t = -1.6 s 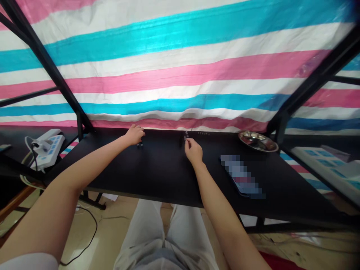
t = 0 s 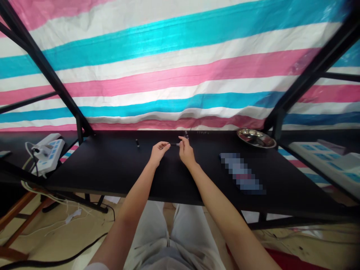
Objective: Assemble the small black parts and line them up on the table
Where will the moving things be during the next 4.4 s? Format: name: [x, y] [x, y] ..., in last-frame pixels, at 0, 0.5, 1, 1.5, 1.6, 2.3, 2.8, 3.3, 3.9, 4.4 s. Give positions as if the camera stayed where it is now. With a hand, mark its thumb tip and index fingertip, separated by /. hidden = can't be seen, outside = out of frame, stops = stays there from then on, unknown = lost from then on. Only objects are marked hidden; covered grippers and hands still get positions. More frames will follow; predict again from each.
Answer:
small black pen part: [167, 146] [166, 149] [168, 149] [165, 151] [165, 151] [167, 150] [168, 150] [178, 148] [179, 147] [180, 146]
small clear cap: [175, 144] [177, 142] [174, 146] [168, 144] [169, 145] [174, 148] [187, 146] stops
left hand: [170, 145]/[169, 145] [167, 145]/[166, 145] [174, 149]/[171, 148] [168, 146]/[167, 145] [169, 146]/[167, 145] [170, 150]/[169, 149] [171, 151]/[169, 150] [181, 148]/[180, 147] [181, 148]/[180, 147] [160, 141]/[154, 132]
right hand: [181, 143]/[178, 137] [186, 142]/[182, 137] [179, 144]/[174, 142] [169, 150]/[169, 150] [168, 151]/[168, 152] [173, 152]/[173, 152] [186, 147]/[186, 149] [185, 148]/[187, 148] [185, 149]/[187, 149] [192, 145]/[194, 140]

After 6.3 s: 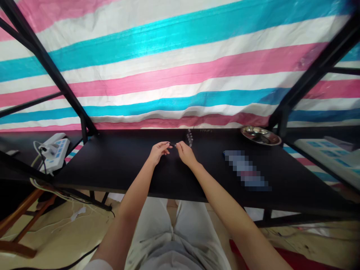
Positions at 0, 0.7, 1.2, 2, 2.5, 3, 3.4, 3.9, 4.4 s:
small black pen part: [168, 145] [168, 144] [169, 143] [168, 147] [162, 145] [181, 147] [184, 148] [181, 147] [185, 147]
small clear cap: [173, 146] [175, 145] [175, 144] [172, 148] [174, 142] [192, 147] stops
left hand: [170, 144]/[170, 143] [168, 141]/[167, 145] [168, 141]/[167, 145] [171, 144]/[169, 146] [163, 140]/[161, 143] [185, 147]/[183, 147] [188, 148]/[185, 148] [182, 149]/[182, 142] [185, 151]/[188, 144]
right hand: [177, 145]/[176, 148] [177, 144]/[176, 147] [177, 144]/[176, 146] [174, 149]/[172, 148] [179, 145]/[176, 144] [191, 148]/[191, 149] stops

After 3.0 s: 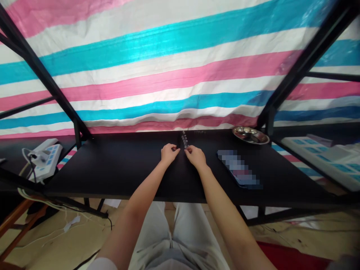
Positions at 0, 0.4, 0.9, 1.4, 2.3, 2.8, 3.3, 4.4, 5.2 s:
small black pen part: [175, 149] [179, 150] [176, 149] [180, 149] [176, 143] [178, 145] [178, 145] [176, 146] [136, 144]
left hand: [179, 149]/[178, 149] [183, 150]/[180, 150] [177, 151]/[177, 144] [180, 153]/[182, 146] [174, 145]/[175, 143] [179, 147]/[181, 141] [175, 145]/[177, 144] [178, 145]/[177, 144] [138, 147]/[137, 147]
right hand: [186, 150]/[186, 151] [185, 150]/[185, 151] [186, 153]/[186, 150] [186, 152]/[186, 150] [183, 151]/[181, 150] [181, 150]/[180, 149] [180, 150]/[180, 145] [180, 149]/[178, 147] [178, 152]/[175, 147]

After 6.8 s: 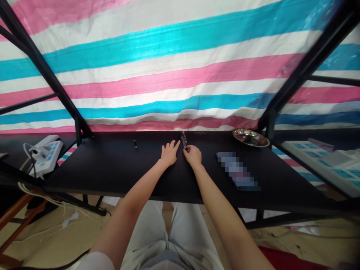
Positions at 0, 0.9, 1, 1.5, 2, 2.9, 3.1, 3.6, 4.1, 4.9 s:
small black pen part: [178, 146] [155, 146] [156, 145] [157, 145] [161, 150] [144, 147] [145, 148] [150, 149] [153, 147] [141, 143]
small clear cap: [186, 147] [172, 145] [168, 145] [166, 147] [167, 148] [147, 146] [148, 146] [155, 150] [155, 149] [141, 146]
left hand: [174, 152]/[180, 142] [157, 146]/[158, 144] [156, 145]/[156, 144] [158, 145]/[158, 142] [164, 150]/[166, 146] [147, 146]/[145, 146] [148, 147]/[147, 147] [153, 151]/[152, 149] [157, 148]/[155, 150] [143, 146]/[142, 148]
right hand: [185, 150]/[186, 148] [175, 148]/[175, 149] [171, 148]/[171, 148] [168, 150]/[168, 151] [169, 151]/[169, 150] [165, 154]/[162, 151] [165, 154]/[162, 151] [157, 152]/[155, 150] [158, 150]/[156, 150] [159, 151]/[156, 146]

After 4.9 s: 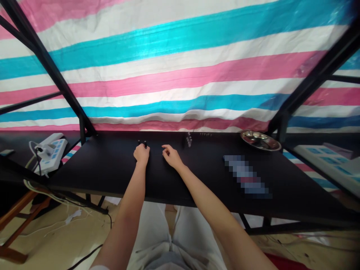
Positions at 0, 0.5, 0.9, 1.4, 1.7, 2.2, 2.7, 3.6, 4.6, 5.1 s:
small black pen part: hidden hidden hidden [183, 143] [184, 143] [172, 145] [171, 145] [170, 148] [151, 144] [149, 144]
small clear cap: hidden hidden hidden [190, 143] [190, 144] [190, 145] [177, 146] [174, 149] [151, 148] [149, 148]
left hand: [148, 147]/[146, 148] [147, 147]/[145, 147] [147, 148]/[145, 149] [182, 155]/[184, 143] [184, 149]/[186, 141] [174, 147]/[174, 146] [169, 147]/[169, 146] [172, 150]/[172, 144] [155, 146]/[154, 148] [151, 147]/[149, 147]
right hand: [164, 152]/[161, 147] [164, 152]/[161, 149] [179, 144]/[179, 144] [194, 146]/[194, 144] [189, 148]/[191, 146] [189, 146]/[190, 146] [176, 149]/[176, 150] [174, 151]/[173, 149] [169, 155]/[167, 153] [170, 155]/[167, 154]

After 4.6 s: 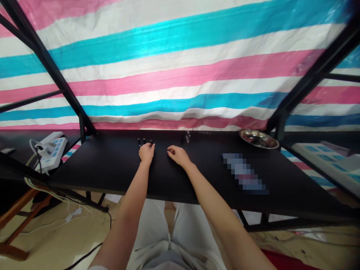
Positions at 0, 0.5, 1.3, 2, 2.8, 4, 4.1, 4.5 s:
small black pen part: hidden hidden hidden [184, 138] [169, 145] [166, 148] [165, 147] [165, 145]
small clear cap: [188, 140] [188, 140] [188, 140] [188, 140] [188, 138] [181, 137] stops
left hand: [154, 144]/[153, 146] [151, 145]/[149, 145] [152, 144]/[149, 145] [180, 146]/[184, 135] [171, 145]/[170, 143] [170, 147]/[168, 146] [169, 146]/[167, 146] [166, 145]/[165, 145]
right hand: [168, 152]/[167, 151] [169, 153]/[167, 152] [173, 148]/[171, 147] [190, 145]/[188, 142] [183, 146]/[186, 141] [179, 147]/[179, 142] [177, 147]/[178, 142] [178, 144]/[178, 142]

